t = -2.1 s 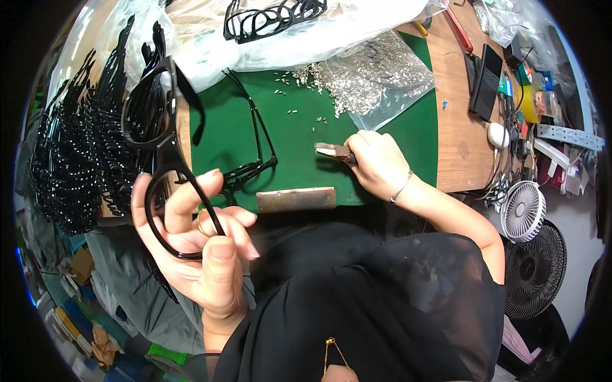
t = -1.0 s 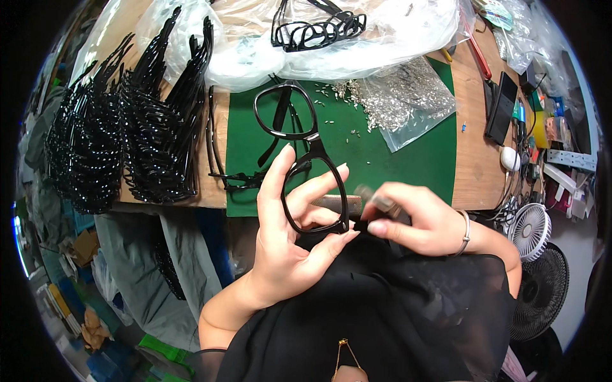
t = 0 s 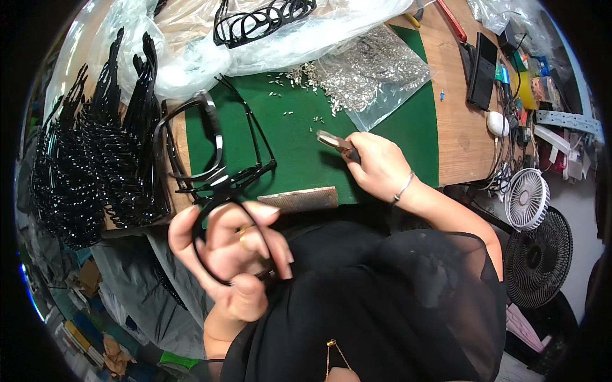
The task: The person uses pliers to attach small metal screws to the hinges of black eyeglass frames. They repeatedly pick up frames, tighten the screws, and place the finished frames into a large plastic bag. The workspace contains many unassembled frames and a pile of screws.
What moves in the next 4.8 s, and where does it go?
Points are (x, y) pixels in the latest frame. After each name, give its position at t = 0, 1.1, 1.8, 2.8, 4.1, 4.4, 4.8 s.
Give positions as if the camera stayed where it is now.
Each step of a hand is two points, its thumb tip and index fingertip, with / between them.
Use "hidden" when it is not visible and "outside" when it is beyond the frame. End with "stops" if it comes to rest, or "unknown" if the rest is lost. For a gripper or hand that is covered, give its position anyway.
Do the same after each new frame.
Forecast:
metal pliers with dark handles: (344, 147) (348, 159) (330, 219) (351, 162) (328, 140) (328, 146) (359, 177)
black eyeglass frame: (220, 183) (298, 210) (282, 238) (233, 182) (205, 204) stops
black eyeglass frame: hidden hidden hidden hidden (195, 171) (221, 163) (249, 147)
left hand: (247, 281)/(179, 191) (327, 234)/(299, 196) (310, 268)/(303, 228) (254, 184)/(244, 149) (254, 265)/(156, 194) (296, 239)/(186, 180) (322, 207)/(229, 162)
right hand: (348, 158)/(351, 149) (307, 190)/(314, 180) (333, 230)/(329, 213) (349, 178)/(341, 159) (339, 149)/(338, 139) (333, 155)/(338, 146) (314, 199)/(320, 188)

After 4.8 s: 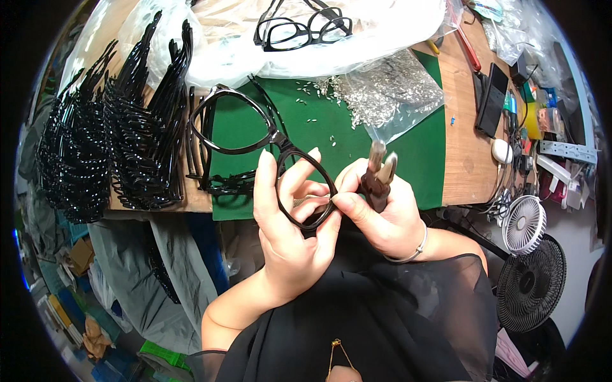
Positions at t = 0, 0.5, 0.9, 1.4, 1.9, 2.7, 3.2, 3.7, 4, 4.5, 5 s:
metal pliers with dark handles: (377, 183) (353, 178) (371, 196) (363, 167) (363, 164) (337, 202) (354, 159) (327, 136) (355, 160) (351, 162) (333, 227)
black eyeglass frame: (282, 143) (278, 136) (274, 134) (266, 134) (264, 128) (282, 129) (191, 210) (282, 215) (294, 208) (299, 212) (290, 253)
left hand: (339, 208)/(265, 153) (326, 215)/(257, 142) (328, 208)/(258, 148) (329, 201)/(250, 153) (330, 210)/(242, 139) (310, 212)/(253, 133) (269, 270)/(169, 191) (294, 253)/(302, 251) (323, 233)/(301, 192) (331, 241)/(310, 195) (311, 268)/(308, 238)
right hand: (336, 198)/(341, 190) (325, 210)/(321, 195) (330, 205)/(337, 182) (331, 194)/(332, 179) (344, 194)/(331, 185) (338, 217)/(343, 199) (361, 170)/(358, 148) (341, 142)/(340, 134) (333, 178)/(335, 167) (322, 195)/(324, 185) (335, 233)/(331, 216)

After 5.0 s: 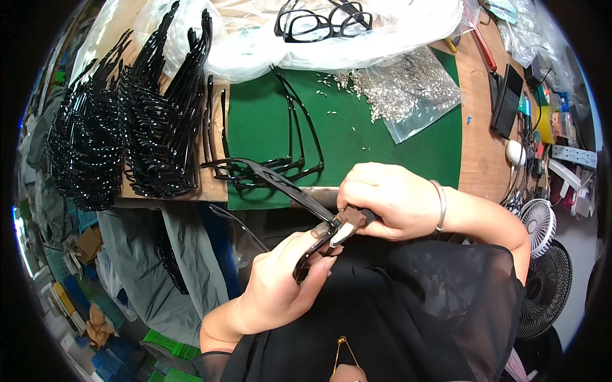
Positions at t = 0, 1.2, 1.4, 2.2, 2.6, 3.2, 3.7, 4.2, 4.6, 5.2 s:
metal pliers with dark handles: (351, 220) (379, 180) (378, 198) (371, 142) (399, 181) (382, 175) (358, 212) (371, 182) (371, 139) (382, 175)
black eyeglass frame: (308, 244) (265, 179) stops
black eyeglass frame: hidden (325, 26) (327, 26) (234, 136) (309, 126) (308, 128) (317, 135) (297, 146) (266, 197) (326, 203)
left hand: (328, 261)/(326, 229) (312, 86)/(307, 51) (331, 16)/(326, 8) (297, 227)/(190, 148) (353, 209)/(288, 138) (344, 221)/(274, 134) (341, 221)/(288, 137) (332, 237)/(254, 145) (298, 280)/(237, 175) (354, 229)/(332, 188)
right hand: (353, 226)/(350, 208) (376, 194)/(379, 183) (377, 205)/(380, 192) (373, 158)/(376, 150) (359, 198)/(365, 190) (359, 217)/(355, 201) (358, 227)/(371, 207) (375, 192)/(381, 154) (376, 151)/(381, 144) (348, 187)/(354, 179)

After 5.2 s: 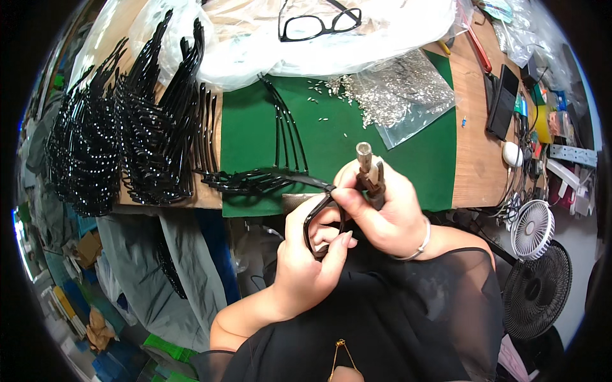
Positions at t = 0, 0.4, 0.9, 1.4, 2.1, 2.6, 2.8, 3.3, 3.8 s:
metal pliers with dark handles: (371, 181) (368, 164) (347, 228) (380, 203) (382, 168) (380, 178) (360, 174) (334, 146) (350, 145)
black eyeglass frame: (316, 210) (316, 210) (303, 246) (312, 255) (263, 261) hidden hidden hidden hidden
black eyeglass frame: (321, 25) (321, 25) (321, 25) (321, 25) (321, 25) (321, 25) (322, 26) (243, 103) (263, 160)
small stack of black eyeglass frames: (252, 180) (252, 180) (252, 180) (252, 180) (249, 247) (149, 77) hidden hidden hidden
left hand: (345, 235)/(322, 195) (342, 243)/(324, 197) (322, 270)/(322, 234) (338, 269)/(343, 244) (268, 251)/(273, 225) (175, 81)/(194, 53) (277, 28)/(279, 17) (186, 113)/(196, 97) (307, 222)/(236, 164)
right hand: (337, 195)/(343, 186) (336, 198)/(338, 188) (348, 238)/(345, 221) (373, 213)/(377, 194) (369, 183)/(372, 170) (370, 190)/(375, 178) (362, 188)/(362, 178) (356, 155)/(349, 124) (357, 159)/(362, 151)

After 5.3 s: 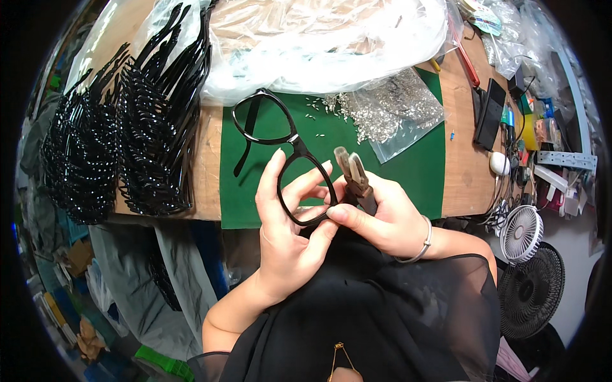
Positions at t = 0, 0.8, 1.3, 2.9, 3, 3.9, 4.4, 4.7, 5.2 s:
metal pliers with dark handles: (360, 186) (350, 225) (340, 214) (353, 172) (351, 172) (349, 236) (351, 204) (361, 172) (376, 178)
black eyeglass frame: (298, 147) (293, 157) (290, 154) (317, 213) (316, 214) (307, 251) (300, 219) (260, 172) (258, 188)
large clear plastic bag: (320, 46) (320, 46) (320, 46) (320, 46) (320, 46) (320, 46) (320, 46) (320, 46) (315, 26)
left hand: (336, 219)/(279, 153) (327, 230)/(271, 160) (317, 221)/(271, 157) (342, 235)/(324, 199) (340, 236)/(324, 200) (330, 276)/(330, 242) (311, 237)/(319, 212) (294, 162)/(292, 136) outside
right hand: (335, 212)/(331, 196) (345, 242)/(347, 227) (343, 228)/(357, 217) (327, 187)/(331, 185) (327, 190)/(331, 187) (351, 246)/(350, 228) (355, 208)/(361, 194) (353, 182)/(359, 171) (365, 187)/(368, 174)

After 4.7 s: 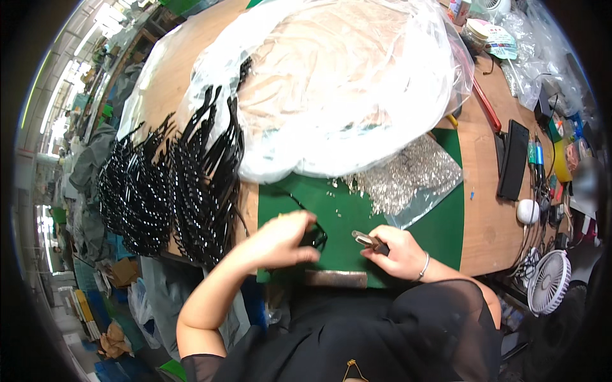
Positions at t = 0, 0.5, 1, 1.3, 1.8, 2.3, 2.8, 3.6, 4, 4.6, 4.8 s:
metal pliers with dark handles: (374, 244) (387, 250) (388, 247) (390, 249) (392, 218) (385, 247) (366, 248) (379, 228) (373, 254) (340, 275) (344, 295)
black eyeglass frame: (292, 237) (287, 249) stops
black eyeglass frame: hidden hidden hidden hidden hidden (306, 71) (302, 244) (272, 274) (294, 253) (294, 248) (285, 252)
bunch of nested black eyeglass frames: (245, 71) (245, 71) (245, 71) (244, 50) (337, 86) (332, 140) stops
large clear plastic bag: (330, 86) (340, 91) (327, 84) (332, 81) (370, 57) (320, 153) stops
left hand: (316, 234)/(315, 211) (231, 46)/(217, 34) (256, 48)/(231, 49) (246, 50)/(231, 59) (323, 87)/(317, 93) (267, 71)/(289, 69) (315, 275)/(296, 262) (321, 323)/(249, 282) (333, 299)/(276, 260) (327, 306)/(274, 251) (316, 309)/(264, 253)
right hand: (366, 253)/(372, 243) (374, 259)/(379, 246) (374, 254)/(379, 239) (377, 251)/(382, 239) (377, 231)/(380, 226) (378, 258)/(382, 249) (381, 250)/(375, 224) (378, 240)/(383, 232) (355, 271)/(361, 262) (322, 301)/(328, 294) (333, 313)/(339, 298)

